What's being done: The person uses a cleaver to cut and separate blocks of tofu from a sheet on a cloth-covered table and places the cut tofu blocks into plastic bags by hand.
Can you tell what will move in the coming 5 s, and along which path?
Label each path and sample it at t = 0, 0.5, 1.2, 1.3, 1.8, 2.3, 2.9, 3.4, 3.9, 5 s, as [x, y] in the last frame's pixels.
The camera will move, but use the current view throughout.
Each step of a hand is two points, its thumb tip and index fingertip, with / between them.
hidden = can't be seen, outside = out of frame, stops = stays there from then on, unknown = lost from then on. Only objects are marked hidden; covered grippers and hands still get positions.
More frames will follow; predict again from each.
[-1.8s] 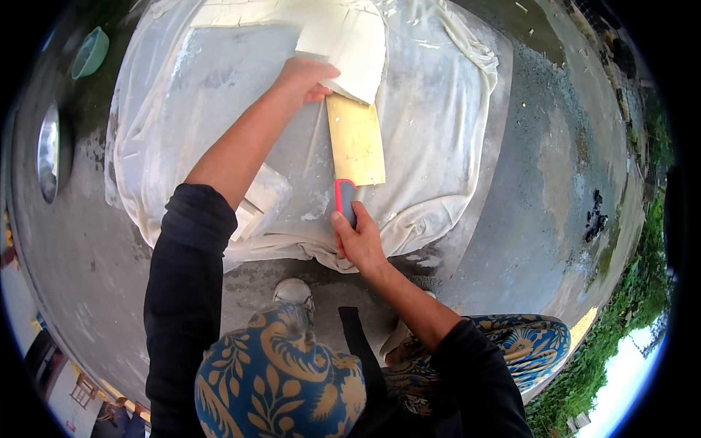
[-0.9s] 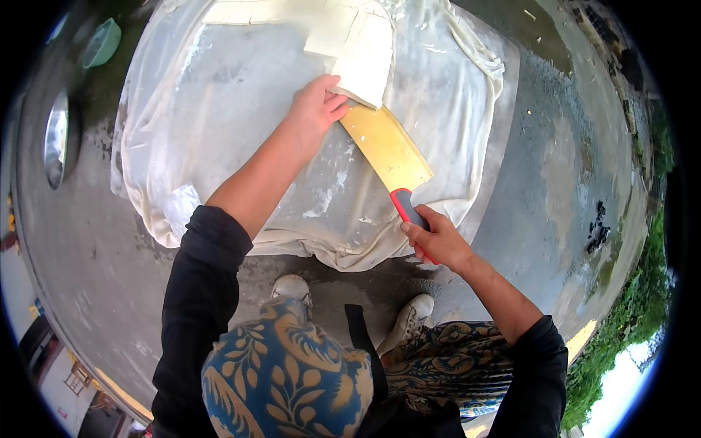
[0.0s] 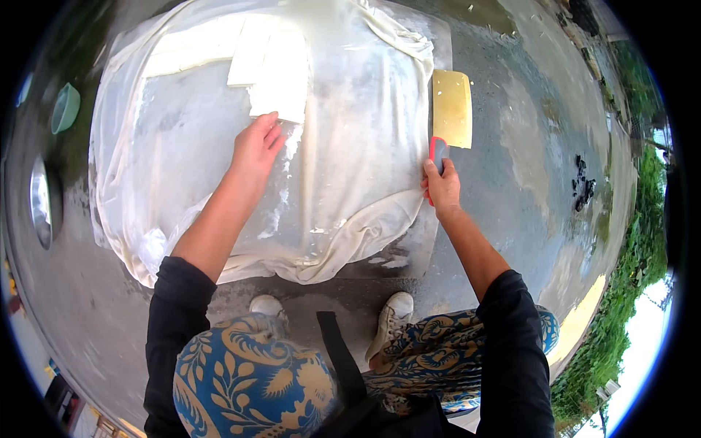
large white cheesecloth: [279, 164] [277, 161] [258, 160] [254, 156] [251, 159] [250, 158] [254, 155] [269, 156] stops
white tofu block: [278, 103] [278, 103] [278, 103] [278, 103] [278, 103] [278, 103] [278, 103] [278, 103] [279, 93] [254, 71]
left hand: [274, 116]/[270, 117] [375, 217]/[374, 201] [366, 202]/[378, 189] [364, 210]/[377, 196] [351, 232]/[360, 213] [343, 244]/[354, 227] [343, 250]/[348, 223] [230, 97]/[233, 92] [258, 78]/[248, 72] [260, 73]/[255, 66]
right hand: [428, 161]/[431, 168] [424, 158]/[429, 163] [364, 181]/[366, 172] [350, 187]/[351, 178] [364, 193]/[365, 182] [365, 191]/[369, 178] [354, 182]/[360, 169] [348, 175]/[355, 159] [345, 171]/[353, 153] [350, 187]/[360, 162]

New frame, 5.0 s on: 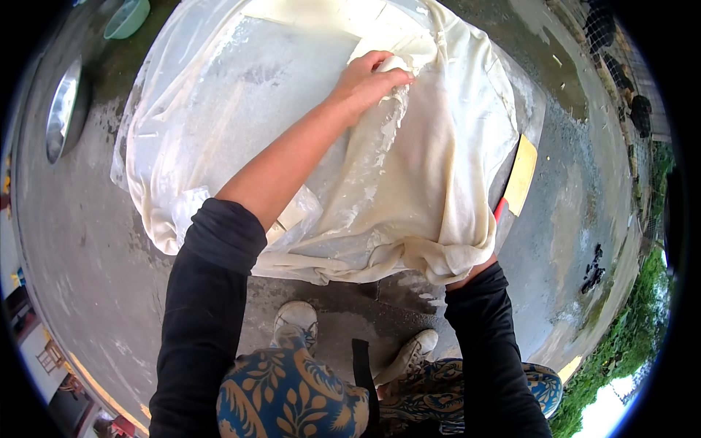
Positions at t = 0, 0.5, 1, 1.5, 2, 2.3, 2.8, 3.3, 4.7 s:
white tofu block: [392, 68] [390, 66] [370, 72] [371, 82] [363, 82] [366, 82] [360, 81] [364, 67] [346, 74]
left hand: [413, 76]/[394, 63] [413, 78]/[397, 63] [386, 59]/[384, 58] [389, 63]/[392, 66] [383, 63]/[385, 59] [383, 66]/[385, 59] [368, 59]/[377, 59] [385, 83]/[382, 71] [355, 63]/[348, 59]
right hand: [436, 221]/[449, 201] [432, 224]/[447, 202] [429, 226]/[444, 202] [427, 225]/[444, 200] [425, 226]/[443, 199] [425, 227]/[444, 199] [422, 230]/[443, 201] [419, 233]/[441, 200] [422, 236]/[446, 199]

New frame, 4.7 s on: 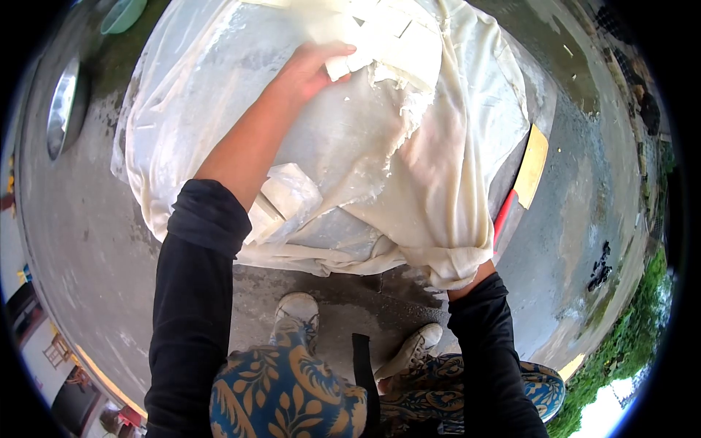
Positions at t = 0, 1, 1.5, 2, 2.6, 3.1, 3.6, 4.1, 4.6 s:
large white cheesecloth: [342, 140] [326, 130] [311, 118] stops
white tofu block: [346, 57] [224, 226] [274, 201] [295, 181] hidden hidden hidden hidden hidden
clear plastic bag holding tofu: [278, 201] [278, 201] [288, 200] [286, 202] [261, 204] [243, 193] [285, 176] [287, 163] [287, 163]
left hand: [354, 46]/[348, 42] [238, 245]/[238, 216] [274, 229]/[278, 202] [290, 208]/[294, 175] [211, 246]/[225, 228] [182, 267]/[184, 259] [226, 257]/[235, 238] [279, 105]/[294, 86] [316, 71]/[323, 51]
right hand: [427, 228]/[453, 189] [490, 190]/[487, 197] [304, 179]/[314, 166] [306, 165]/[311, 162] [300, 166]/[290, 153] [302, 144]/[287, 133] [364, 155]/[352, 143] [502, 199]/[514, 192] [504, 210]/[515, 209]

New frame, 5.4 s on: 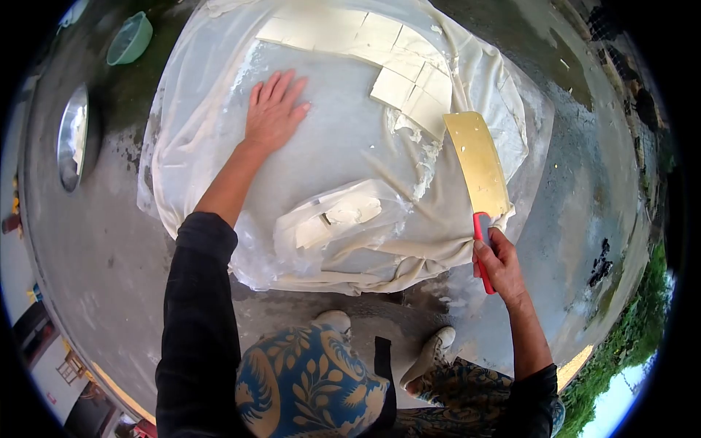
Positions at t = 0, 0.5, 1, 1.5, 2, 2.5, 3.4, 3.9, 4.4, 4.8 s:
cleaver with yellow blade and red-grey handle: [483, 189] [375, 176] [325, 168] [323, 161] [330, 162] [339, 156] [340, 158] [337, 150] [332, 143] [333, 139]
right hand: [476, 243]/[477, 247] [367, 229]/[352, 232] [283, 202]/[292, 197] [282, 184]/[290, 183] [289, 182]/[293, 182] [311, 169]/[308, 177] [305, 172]/[303, 181] [302, 158]/[300, 167] [306, 142]/[287, 156] [309, 133]/[286, 149]

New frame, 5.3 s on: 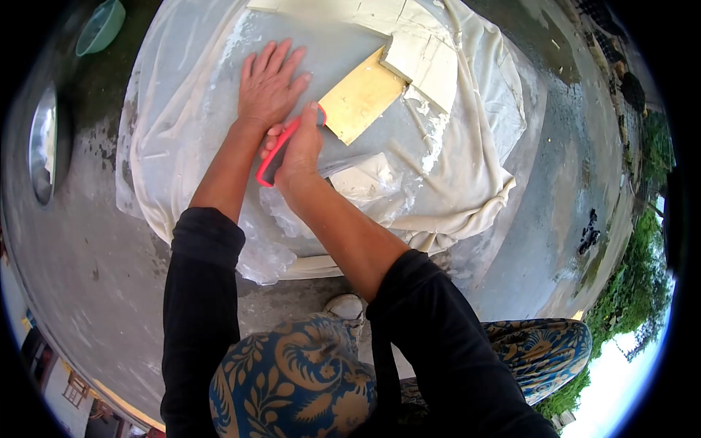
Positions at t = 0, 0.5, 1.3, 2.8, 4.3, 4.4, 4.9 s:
cleaver with yellow blade and red-grey handle: [342, 111] [347, 115] [365, 117] [510, 160] [497, 151] stops
white tofu block: [404, 57] [404, 57] [425, 61] [402, 62] stops
left hand: [305, 75]/[301, 48] [305, 75]/[301, 49] [314, 43]/[306, 35] [420, 56]/[398, 52] [430, 61]/[403, 50] stops
right hand: [317, 101]/[290, 124] [317, 108]/[296, 134] [343, 101]/[318, 130] [499, 173]/[489, 196] [444, 162]/[458, 160] stops

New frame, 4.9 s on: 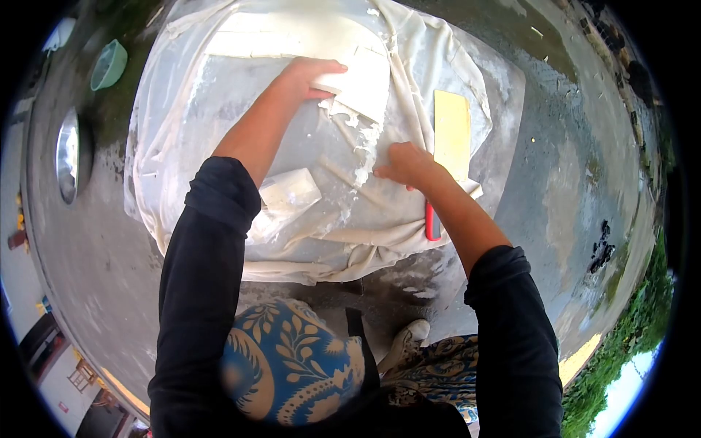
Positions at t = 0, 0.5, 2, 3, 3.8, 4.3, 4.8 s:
white tofu block: [331, 79] [329, 79] [227, 262] [252, 277] [262, 251] [288, 206] [278, 208]
clear plastic bag holding tofu: [279, 200] [279, 200] [279, 200] [269, 209] [291, 188] [282, 205] [284, 214]
left hand: [350, 71]/[337, 67] [347, 68]/[336, 67] [229, 258]/[233, 240] [257, 285]/[264, 265] [266, 258]/[272, 231] [285, 205]/[288, 193] [272, 232]/[258, 204]
right hand: [377, 175]/[398, 170] [377, 175]/[399, 171] [350, 179]/[377, 179] [309, 245]/[300, 239] [304, 229]/[302, 213] [315, 218]/[310, 174] [315, 220]/[301, 175]

